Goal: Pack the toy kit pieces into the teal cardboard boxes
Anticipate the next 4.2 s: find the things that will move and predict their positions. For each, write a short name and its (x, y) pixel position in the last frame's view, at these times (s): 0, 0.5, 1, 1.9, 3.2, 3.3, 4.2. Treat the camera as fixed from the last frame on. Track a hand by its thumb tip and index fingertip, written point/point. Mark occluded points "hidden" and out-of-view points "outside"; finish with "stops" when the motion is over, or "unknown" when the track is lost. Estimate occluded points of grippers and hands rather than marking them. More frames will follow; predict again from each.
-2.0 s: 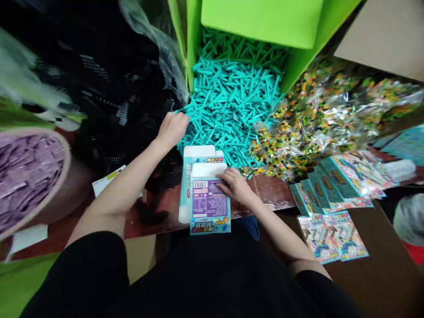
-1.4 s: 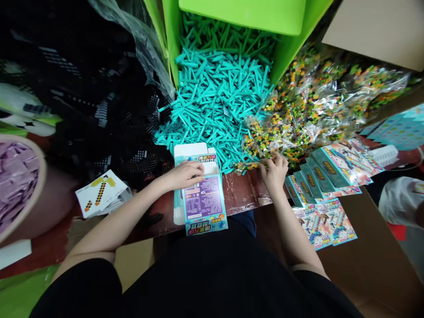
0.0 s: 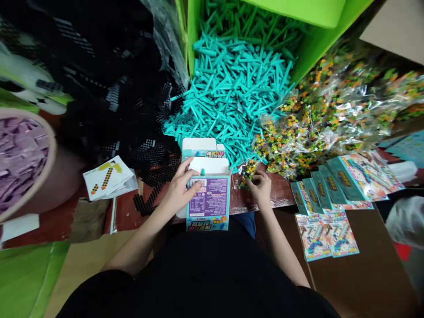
teal cardboard toy box: (209, 198) (210, 196) (213, 200) (213, 202) (212, 209) (213, 209) (309, 194)
clear bag of colorful bricks: (248, 173) (221, 156) (218, 165) hidden hidden hidden hidden
left hand: (199, 182)/(198, 179) (205, 183)/(203, 181) (207, 185)/(206, 184) (208, 183)/(206, 177) (202, 189)/(206, 184) (202, 191)/(206, 186) unknown
right hand: (246, 179)/(252, 181) (220, 166)/(227, 168) (212, 164)/(209, 145) (210, 191)/(214, 187) (227, 183)/(221, 180) (228, 185)/(222, 181) (311, 216)/(308, 197)

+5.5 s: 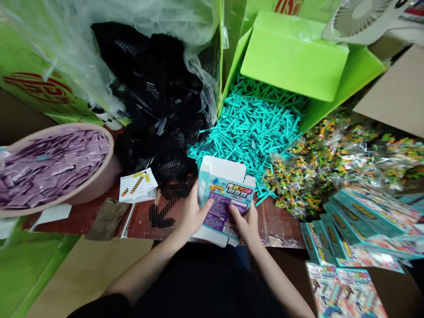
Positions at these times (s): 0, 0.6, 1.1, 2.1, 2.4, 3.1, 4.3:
teal cardboard toy box: (223, 201) (209, 227) (209, 232) (217, 223) (229, 200) (210, 198) (210, 198)
left hand: (210, 200)/(201, 179) (201, 212)/(201, 190) (202, 206)/(208, 200) (195, 228)/(197, 198) (189, 204)/(193, 202) (206, 163)/(208, 159) (144, 200)/(147, 196)
right hand: (230, 204)/(236, 188) (228, 217)/(235, 196) (227, 204)/(222, 200) (239, 208)/(235, 195) (252, 218)/(248, 202) (256, 140)/(254, 143) (202, 169)/(202, 168)

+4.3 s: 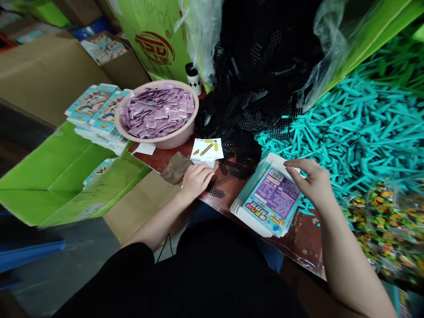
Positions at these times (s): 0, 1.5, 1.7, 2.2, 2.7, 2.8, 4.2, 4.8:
teal cardboard toy box: (272, 196) (272, 196) (272, 208) (269, 232) (272, 236) (275, 239) (292, 262) (288, 267)
black perforated plastic plate: hidden (294, 207) (345, 203) hidden hidden hidden hidden hidden
white sword instruction card: (207, 149) (288, 175) hidden hidden hidden hidden hidden hidden
teal plastic stick: hidden hidden hidden hidden (293, 148) (292, 150) (302, 229) (310, 246)
left hand: (212, 173)/(214, 170) (286, 165)/(294, 163) (286, 191)/(282, 187) (281, 220)/(275, 215) (292, 162)/(290, 158) (296, 162)/(293, 158) (306, 229)/(300, 228) (310, 245)/(305, 245)
right hand: (287, 168)/(283, 166) (327, 218)/(325, 207) (394, 203)/(396, 193) (298, 220)/(294, 224) (300, 229)/(304, 223) (303, 235)/(318, 224) (327, 261)/(336, 249) (321, 264)/(332, 252)

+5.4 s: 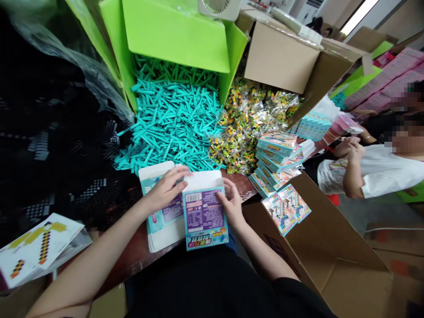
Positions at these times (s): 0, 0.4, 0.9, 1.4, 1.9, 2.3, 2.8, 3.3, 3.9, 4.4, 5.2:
teal cardboard toy box: (205, 213) (181, 210) (161, 201) (158, 201) (158, 201) (158, 198) (157, 197) (157, 205) (177, 212) (178, 217) (186, 219)
clear bag of colorful bricks: hidden (240, 163) (231, 170) (203, 186) (218, 187) (215, 187) (213, 182) (164, 165) (172, 179) (177, 181) hidden
left hand: (190, 184)/(194, 178) (174, 197)/(170, 189) (153, 189)/(132, 175) (201, 164)/(203, 169) (199, 166)/(197, 164) (152, 185)/(155, 182) (146, 205)/(130, 191) (146, 208)/(143, 201) (163, 214)/(163, 208) (159, 217)/(163, 211) (169, 219)/(172, 214)
right hand: (218, 192)/(222, 179) (234, 167)/(239, 153) (229, 168)/(236, 171) (203, 198)/(202, 190) (221, 189)/(227, 176) (204, 189)/(207, 175) (207, 177)/(213, 173) (159, 153)/(163, 158) (165, 178)/(169, 178) (174, 176)/(171, 169) (173, 195)/(170, 197)

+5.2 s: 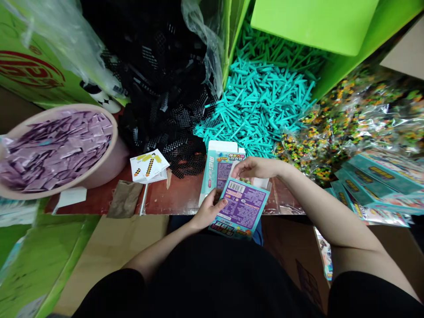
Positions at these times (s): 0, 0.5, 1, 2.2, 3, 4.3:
teal cardboard toy box: (240, 207) (243, 208) (239, 207) (238, 222) (245, 221) (391, 163)
teal cardboard toy box: (219, 170) (219, 170) (219, 170) (219, 170) (219, 170) (230, 184)
left hand: (228, 199)/(227, 195) (229, 201)/(227, 196) (224, 202)/(222, 196) (234, 196)/(235, 191) (237, 195)/(240, 193) (223, 178)/(222, 165)
right hand: (239, 180)/(234, 181) (239, 188)/(235, 188) (239, 191)/(236, 192) (250, 201)/(246, 192) (263, 199)/(257, 191) (352, 155)/(361, 149)

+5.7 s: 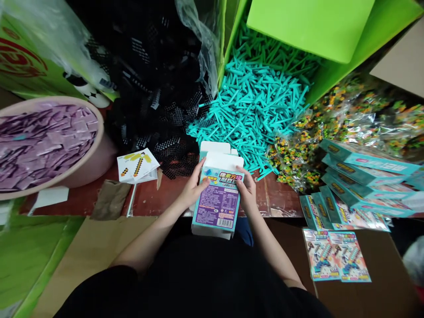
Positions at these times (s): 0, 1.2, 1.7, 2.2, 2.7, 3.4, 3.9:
teal cardboard toy box: (218, 198) (217, 214) (232, 187) (218, 180) stops
black perforated plastic plate: hidden hidden hidden hidden (179, 149) (217, 118) (260, 132)
white sword instruction card: (137, 165) (137, 165) (137, 165) (137, 165) (137, 165) (135, 158) (182, 126)
left hand: (210, 179)/(206, 160) (210, 196)/(215, 185) (212, 157)/(211, 163) (116, 165)/(119, 158) (124, 197)/(122, 191) (144, 165)/(148, 168) (169, 124)/(171, 122)
right hand: (239, 179)/(237, 170) (232, 196)/(225, 186) (259, 197)/(255, 184) (230, 172)/(238, 160) (185, 150)/(182, 143) (212, 109)/(216, 110) (267, 123)/(278, 116)

